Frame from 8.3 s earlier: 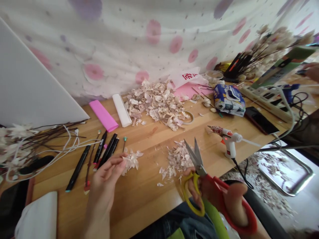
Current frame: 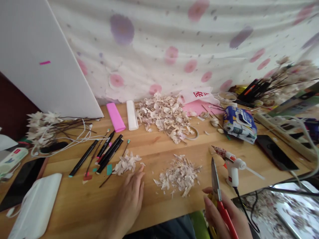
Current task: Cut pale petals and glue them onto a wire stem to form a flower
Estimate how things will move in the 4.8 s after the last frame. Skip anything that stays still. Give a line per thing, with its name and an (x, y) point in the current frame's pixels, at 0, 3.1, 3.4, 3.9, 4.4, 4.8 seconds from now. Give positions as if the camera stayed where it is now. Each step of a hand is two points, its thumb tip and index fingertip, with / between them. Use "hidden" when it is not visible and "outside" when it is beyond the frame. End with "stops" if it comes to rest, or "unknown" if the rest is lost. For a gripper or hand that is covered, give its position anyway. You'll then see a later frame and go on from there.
pile of pale petal trimmings: (178, 175) (186, 174) (181, 173) (185, 170) hidden hidden
left hand: (141, 182)/(146, 172) (180, 192)/(175, 162) (181, 186)/(172, 158) (186, 172)/(185, 151) (194, 170)/(187, 153) (190, 176)/(187, 158)

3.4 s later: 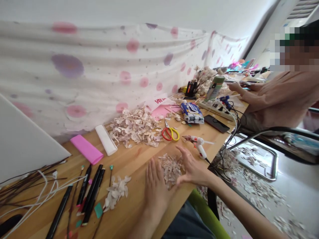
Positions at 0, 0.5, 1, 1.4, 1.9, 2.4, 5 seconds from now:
left hand: (175, 181)/(159, 161) (173, 166)/(166, 150) (178, 161)/(169, 151) (177, 167)/(170, 154) (171, 168)/(159, 154) (148, 162)/(150, 159) (164, 165)/(155, 155)
right hand: (173, 180)/(175, 147) (167, 184)/(175, 147) (164, 172)/(166, 152) (166, 172)/(161, 153) (161, 171)/(152, 162) (157, 172)/(161, 173) (258, 137)/(258, 136)

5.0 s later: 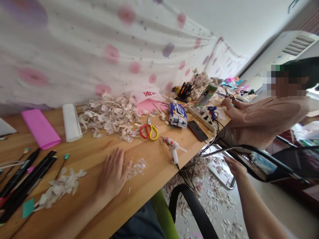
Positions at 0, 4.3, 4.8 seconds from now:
left hand: (130, 164)/(125, 151) (98, 203)/(102, 188) (131, 190)/(110, 177)

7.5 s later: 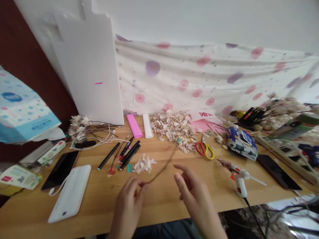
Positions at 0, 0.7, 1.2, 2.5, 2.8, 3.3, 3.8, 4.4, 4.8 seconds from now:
brown wire stem with teal tip: (162, 170) (206, 190) hidden (196, 192) (193, 192) (201, 182) (197, 183) (204, 184) (202, 182)
small pile of cut pale petals: (144, 164) (150, 163) (171, 167) (170, 167) (170, 168) (171, 167) (175, 169) (179, 166) (178, 168)
left hand: (145, 184)/(145, 187) (153, 167)/(150, 156) (187, 187)/(190, 174) (154, 174)/(156, 161) (161, 184)/(168, 172) (168, 172)/(170, 163) (174, 172)/(177, 163) (182, 174)/(186, 166) (177, 167)/(177, 159)
right hand: (178, 173)/(174, 170) (188, 191)/(190, 213) unknown

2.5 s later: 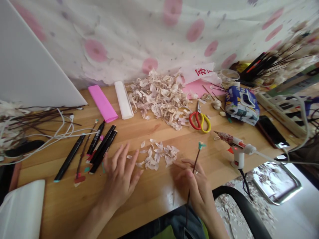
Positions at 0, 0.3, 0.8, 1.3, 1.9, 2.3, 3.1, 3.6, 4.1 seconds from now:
brown wire stem with teal tip: (191, 183) (187, 184) (197, 171) (192, 169) (201, 169) (199, 167) (206, 171) (175, 186) (182, 181)
small pile of cut pale petals: (159, 154) (159, 155) (160, 154) (165, 155) (169, 151) (168, 154) (161, 156) stops
left hand: (138, 168)/(139, 151) (149, 178)/(156, 162) (156, 162)/(158, 149) (164, 160)/(167, 147) (174, 161)/(178, 148) (167, 154)/(167, 142) (145, 178)/(151, 166) (145, 181)/(148, 166) (153, 185)/(156, 168)
right hand: (184, 169)/(174, 180) (182, 171)/(171, 178) (195, 160)/(181, 167) (191, 161)/(178, 164) (199, 159)/(184, 160) (196, 159)/(182, 156) (207, 160)/(190, 165) (175, 180)/(162, 188) (176, 175)/(167, 180)

